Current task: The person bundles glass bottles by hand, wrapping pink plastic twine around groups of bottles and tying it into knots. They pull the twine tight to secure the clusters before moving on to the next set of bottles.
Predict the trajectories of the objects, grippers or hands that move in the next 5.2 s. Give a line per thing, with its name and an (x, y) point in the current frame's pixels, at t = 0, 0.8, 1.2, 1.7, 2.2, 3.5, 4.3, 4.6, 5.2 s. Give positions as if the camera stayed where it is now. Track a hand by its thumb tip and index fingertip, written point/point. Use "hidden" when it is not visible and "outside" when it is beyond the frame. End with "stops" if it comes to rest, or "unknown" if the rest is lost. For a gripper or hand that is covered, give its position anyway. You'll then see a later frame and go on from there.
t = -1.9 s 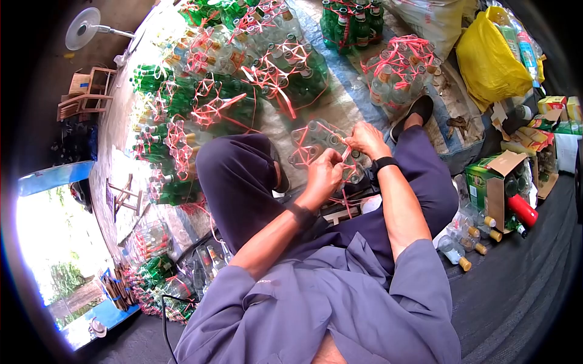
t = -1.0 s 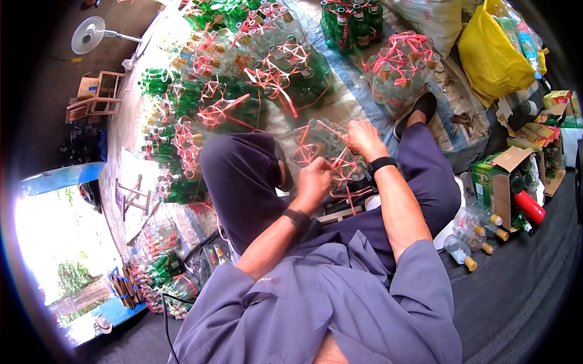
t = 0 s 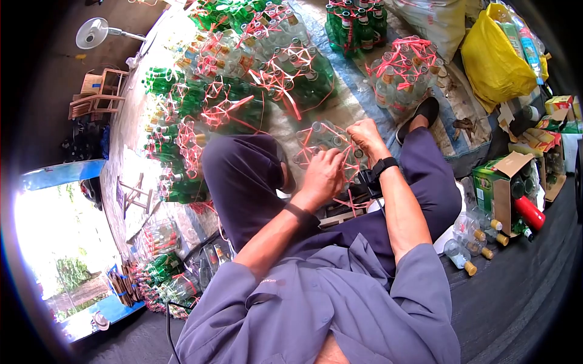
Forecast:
bundle of clear glass bottles: (328, 148) (327, 143) (317, 152) (313, 153) (318, 157) (321, 154) (336, 138) (332, 140) (330, 145)
pink plastic twine: (349, 150) (356, 140) (349, 145) (348, 146) (336, 158) (338, 158) (321, 178) (317, 173) (324, 173)
left hand: (339, 168)/(343, 154) (345, 168)/(356, 143) (345, 171)/(350, 144) (339, 171)/(347, 147) (316, 167)/(311, 157) (317, 158)/(306, 159) (326, 131)/(321, 105) (308, 129)/(300, 114) (314, 167)/(305, 129)
right hand: (349, 128)/(350, 131) (353, 122)/(358, 125) (346, 122)/(346, 121) (350, 139)/(358, 140) (347, 141)/(352, 140) (347, 151)/(350, 153) (324, 169)/(326, 172) (322, 169)/(325, 172) (328, 174)/(331, 175)

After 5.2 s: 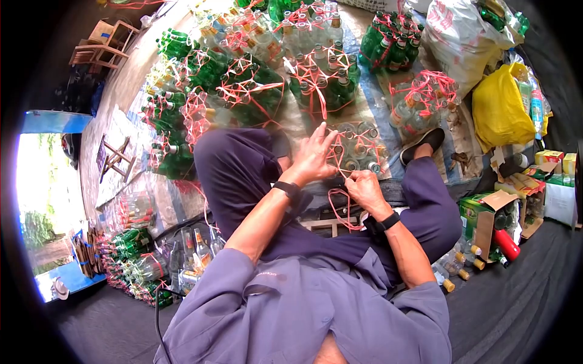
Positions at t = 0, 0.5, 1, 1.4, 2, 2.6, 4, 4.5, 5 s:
pink plastic twine: (343, 176) (347, 177) (349, 179) (350, 178) (354, 162) (359, 164) (363, 170) (365, 172) (350, 199)
left hand: (334, 168)/(335, 129) (338, 168)/(338, 132) (337, 163)/(340, 131) (337, 161)/(340, 130) (337, 161)/(339, 132) (351, 171)/(357, 162) (356, 170)/(358, 162) (357, 170)/(360, 162) (360, 175)/(375, 157)
right hand: (349, 177)/(349, 179) (354, 181)/(355, 184) (352, 184)/(355, 189) (356, 183)/(359, 190) (363, 153)/(366, 156) (366, 158)/(369, 161) (369, 168)/(372, 172) (369, 174)/(370, 178) (363, 166)/(369, 171)

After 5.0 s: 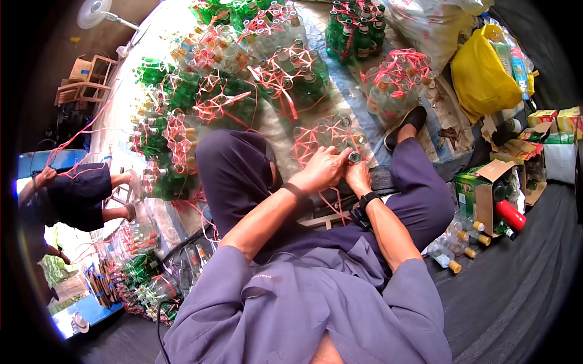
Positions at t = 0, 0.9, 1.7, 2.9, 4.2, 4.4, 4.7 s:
bundle of clear glass bottles: (330, 141) (334, 142) (340, 143) stops
pink plastic twine: (335, 194) (331, 191) (336, 158) (339, 161) (347, 167) stops
left hand: (338, 168)/(350, 148) (338, 161)/(350, 146) (326, 136)/(332, 134) (339, 130)/(341, 130) (337, 156)/(341, 133) stops
right hand: (342, 159)/(350, 163) (338, 156)/(344, 161) (334, 152)/(335, 156) (342, 167)/(344, 169) (353, 174)/(355, 175) stops

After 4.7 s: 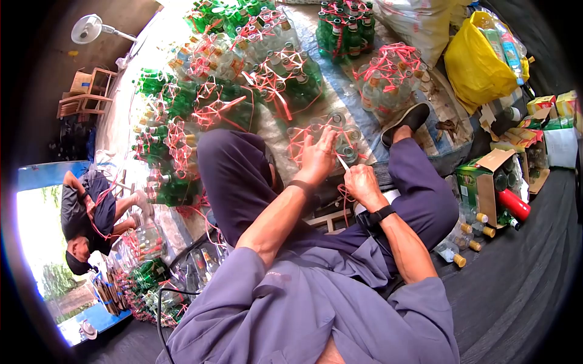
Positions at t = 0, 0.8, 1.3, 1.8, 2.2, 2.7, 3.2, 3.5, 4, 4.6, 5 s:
bundle of clear glass bottles: (335, 142) (327, 140) (323, 138) (323, 137) (324, 137) (324, 136) (327, 133) stops
pink plastic twine: (343, 164) (351, 144) (354, 140) (355, 143) (356, 145) (355, 145) (352, 143) (351, 143) (361, 139) (359, 141) (357, 146)
right hand: (347, 168)/(351, 174) (354, 144)/(360, 146) (358, 135)/(367, 140) (360, 142)/(367, 142) (364, 143)/(367, 145) (360, 141)/(363, 142) (353, 145)/(362, 145) (352, 148)/(359, 146) (370, 131)/(370, 137) (365, 138)/(361, 139) (367, 142)/(368, 145)

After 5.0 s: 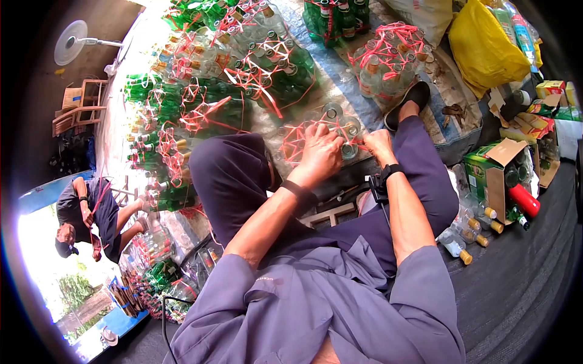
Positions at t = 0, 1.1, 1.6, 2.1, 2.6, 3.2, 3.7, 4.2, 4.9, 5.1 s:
pink plastic twine: (355, 143) (367, 141) (362, 141) (358, 139) (354, 139) (352, 140) (352, 140) (351, 140) (343, 141) (342, 140)
left hand: (337, 148)/(343, 142) (359, 140)/(355, 143) (358, 139)/(356, 140) (355, 144)/(351, 140) (350, 152)/(348, 140) (342, 155)/(348, 138) (336, 151)/(345, 139) (336, 141)/(341, 140) (322, 139)/(323, 134) (321, 132)/(321, 130)
right hand: (366, 136)/(368, 138) (380, 128)/(381, 126) (365, 140)/(365, 138) (364, 134)/(365, 132) (357, 134)/(361, 136) (354, 136)/(361, 137) stops

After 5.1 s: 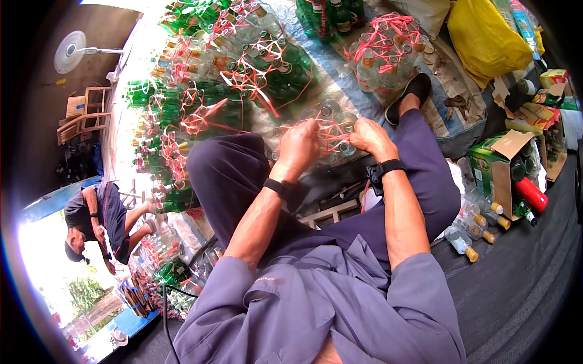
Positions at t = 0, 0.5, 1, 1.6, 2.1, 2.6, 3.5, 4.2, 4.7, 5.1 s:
bundle of clear glass bottles: (326, 135) (325, 133) (323, 133) (322, 133) (321, 137) (311, 141) (293, 154) (300, 150) (293, 154) (280, 174)
pink plastic twine: (338, 137) (339, 136) (337, 136) (339, 136) (353, 135) (344, 142) (313, 183) (324, 180) stops
left hand: (316, 130)/(315, 128) (314, 126)/(314, 126) (313, 129)/(314, 127) (315, 125)/(310, 126) (316, 149)/(313, 130) (301, 161)/(293, 136) (272, 144)/(266, 139) (274, 144)/(269, 138) (272, 150)/(264, 143) (261, 175)/(265, 166)
right hand: (349, 134)/(358, 131) (356, 135)/(360, 128) (355, 137)/(361, 138) (354, 135)/(362, 135) (361, 130)/(367, 132) (352, 140)/(358, 143) (318, 186)/(329, 186) (332, 184)/(341, 186) (331, 179)/(342, 178) (327, 180)/(337, 180)

